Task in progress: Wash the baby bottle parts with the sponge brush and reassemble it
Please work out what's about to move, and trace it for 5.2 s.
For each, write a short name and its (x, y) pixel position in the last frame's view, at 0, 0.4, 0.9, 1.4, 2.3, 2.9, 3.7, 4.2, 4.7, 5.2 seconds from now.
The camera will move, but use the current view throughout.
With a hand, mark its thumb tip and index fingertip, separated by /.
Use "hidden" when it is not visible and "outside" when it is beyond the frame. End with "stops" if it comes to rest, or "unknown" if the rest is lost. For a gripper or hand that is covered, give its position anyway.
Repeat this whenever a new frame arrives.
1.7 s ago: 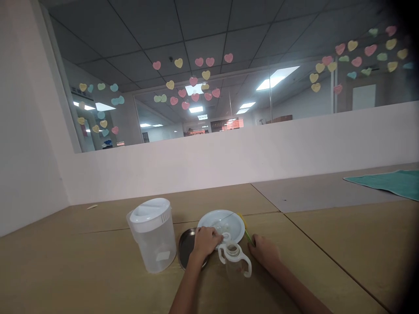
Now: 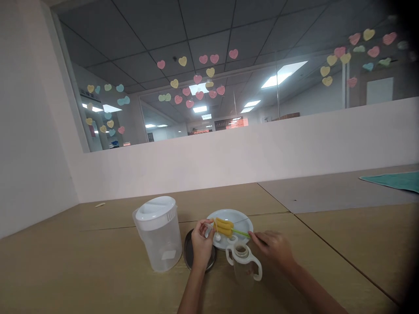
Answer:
yellow sponge brush with green handle: (234, 231) (238, 223) (232, 227) (242, 219) (234, 232) (234, 236) (238, 238) (238, 237) (237, 235) (241, 225)
clear nipple with weighted straw: (210, 229) (209, 224) (209, 226) (201, 230) (191, 260) stops
clear bottle cap: (228, 228) (228, 228) (228, 228) (228, 228) (212, 234) (208, 236) (213, 239) (217, 240) (213, 236) (195, 233)
left hand: (216, 228)/(211, 224) (216, 225)/(212, 219) (209, 221)/(213, 232) (207, 224)/(207, 236) (212, 233)/(213, 232) (216, 238)/(214, 223) (219, 239)/(219, 224) (222, 239)/(222, 224) (219, 232)/(219, 225) (196, 236)/(197, 222)
right hand: (252, 233)/(258, 242) (258, 229)/(261, 236) (256, 235)/(256, 241) (258, 225)/(257, 230) (249, 235)/(248, 240) (253, 232)/(256, 245) (256, 233)/(259, 244) (255, 231)/(258, 243) (256, 230)/(264, 244) (263, 226)/(266, 240)

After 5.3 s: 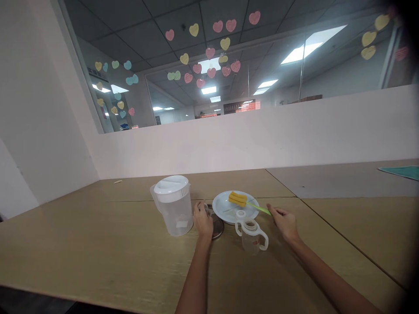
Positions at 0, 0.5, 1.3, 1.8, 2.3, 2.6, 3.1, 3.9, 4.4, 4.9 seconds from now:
yellow sponge brush with green handle: (247, 203) (250, 207) (250, 205) (249, 204) (247, 208) (245, 208) (252, 200) (256, 206) (252, 212) (247, 210)
white screw ring: (241, 214) (241, 214) (241, 214) (241, 214) (241, 214) (241, 214) (241, 214) (241, 214) (236, 215) (232, 217)
left hand: (204, 214)/(205, 201) (207, 214)/(209, 203) (235, 214)/(238, 214) (231, 212)/(232, 205) (224, 207)/(227, 205) (224, 209)/(229, 209) (211, 211)/(215, 212) (222, 209)/(223, 210) (231, 213)/(231, 218) (233, 215)/(231, 213)
right hand: (268, 205)/(270, 216) (267, 206)/(267, 213) (268, 205)/(267, 211) (270, 204)/(273, 217) (266, 206)/(272, 219) (266, 205)/(272, 217) (273, 202)/(277, 215) (271, 205)/(275, 214) (263, 211)/(270, 219) (267, 203)/(279, 218)

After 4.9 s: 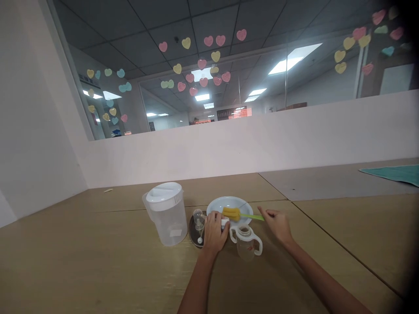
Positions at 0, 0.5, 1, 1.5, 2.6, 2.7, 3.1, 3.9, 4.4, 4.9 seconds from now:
yellow sponge brush with green handle: (241, 215) (247, 207) (242, 214) (244, 209) (245, 207) (245, 207) (247, 205) (255, 201) (240, 214) (236, 219)
clear baby bottle with white handles: (245, 242) (245, 242) (245, 242) (245, 242) (245, 242) (245, 242) (255, 246) (221, 219) (210, 218) (216, 219)
white screw ring: (225, 223) (222, 213) (218, 213) (200, 218) (198, 226) stops
left hand: (227, 221)/(225, 220) (224, 218)/(224, 216) (219, 216)/(215, 209) (202, 221)/(197, 213) (211, 215)/(211, 207) (224, 221)/(225, 212) (269, 257)/(253, 223) (230, 220)/(216, 211) (216, 217)/(214, 210) (222, 218)/(224, 212)
right hand: (260, 208)/(271, 222) (267, 205)/(279, 218) (261, 208)/(271, 220) (266, 206)/(276, 218) (266, 205)/(276, 218) (267, 205)/(276, 218) (269, 205)/(277, 218) (267, 203)/(274, 212) (263, 207)/(273, 222) (255, 213)/(263, 226)

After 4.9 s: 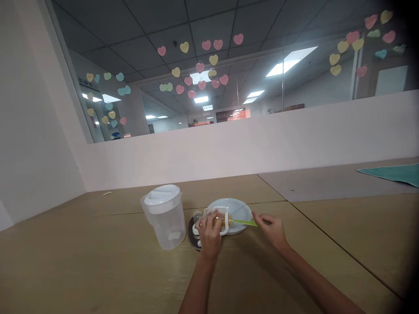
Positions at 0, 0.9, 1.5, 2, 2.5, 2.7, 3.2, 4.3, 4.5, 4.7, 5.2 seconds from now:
yellow sponge brush with green handle: (234, 222) (257, 216) (255, 224) (258, 229) stops
clear baby bottle with white handles: (215, 222) (216, 220) (248, 242) stops
clear nipple with weighted straw: (199, 238) (199, 238) (199, 238) (199, 230) (199, 224) (199, 222) (205, 213) (217, 217) (218, 217) (216, 216) (213, 215)
thin wire straw brush: (238, 209) (238, 209) (238, 209) (238, 209) (232, 210) (231, 208) (218, 208) (215, 208) (214, 209) (215, 212) hidden
left hand: (221, 220)/(223, 215) (227, 223)/(215, 214) (258, 253)/(246, 231) (205, 218)/(208, 219) (202, 231)/(206, 226) (203, 229)/(207, 229) (202, 214)/(205, 207) (219, 218)/(223, 219) (220, 218)/(224, 220) (218, 216)/(221, 217) (217, 216)/(221, 214)
right hand: (253, 214)/(262, 228) (264, 213)/(265, 221) (258, 223)/(262, 231) (257, 203)/(255, 205) (249, 204)/(246, 203) (246, 200)/(242, 198) (225, 206)/(223, 209) (220, 193)/(221, 201) (216, 198)/(218, 205) (216, 204)/(219, 211) (213, 211)/(210, 212)

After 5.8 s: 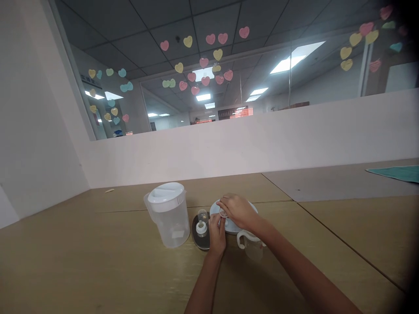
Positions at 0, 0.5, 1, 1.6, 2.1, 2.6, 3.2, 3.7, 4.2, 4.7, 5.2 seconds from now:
clear nipple with weighted straw: (223, 215) (228, 214) (228, 219) (226, 215) (239, 220) (237, 197) (241, 213) (247, 225) (246, 225) (221, 214) (224, 211)
white screw ring: (202, 228) (202, 228) (202, 228) (202, 228) (200, 224) (202, 224) (204, 216) (208, 209) (207, 210) (222, 213) (226, 209)
thin wire straw brush: hidden (228, 204) (238, 208) (234, 214) (231, 219) (231, 219) (231, 219) (231, 219) (231, 219) hidden hidden
left hand: (224, 216)/(228, 217) (227, 216)/(233, 217) (229, 221)/(232, 224) (229, 219)/(230, 221) (203, 218)/(203, 214) (202, 227)/(202, 216) (201, 214)/(197, 208) (207, 215)/(207, 210) (206, 218)/(198, 214) (217, 222)/(211, 214) (219, 220)/(220, 216)
right hand: (220, 205)/(221, 210) (231, 185)/(232, 196) (245, 192)/(244, 194) (228, 220)/(225, 220) (242, 222)/(244, 226) (237, 194)/(236, 200) (249, 216)/(249, 220) (259, 231)/(245, 218) (255, 237)/(244, 218) (221, 222)/(213, 211) (223, 220)/(224, 206)

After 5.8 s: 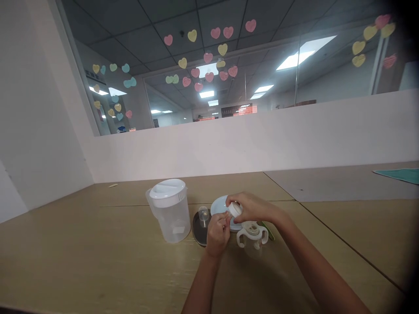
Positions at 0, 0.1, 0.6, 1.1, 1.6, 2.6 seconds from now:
clear nipple with weighted straw: (232, 214) (232, 214) (243, 203) (244, 217) (248, 218) hidden
white screw ring: (235, 209) (235, 210) (244, 207) (245, 224) stops
left hand: (228, 221)/(229, 224) (229, 222)/(230, 226) (259, 243)/(238, 212) (254, 242)/(233, 208) (255, 241)/(243, 221) (255, 241)/(245, 221)
right hand: (237, 222)/(229, 209) (237, 222)/(228, 210) (242, 203)/(236, 202) (246, 220)/(237, 217) (255, 218)/(244, 223) (244, 234)/(235, 208)

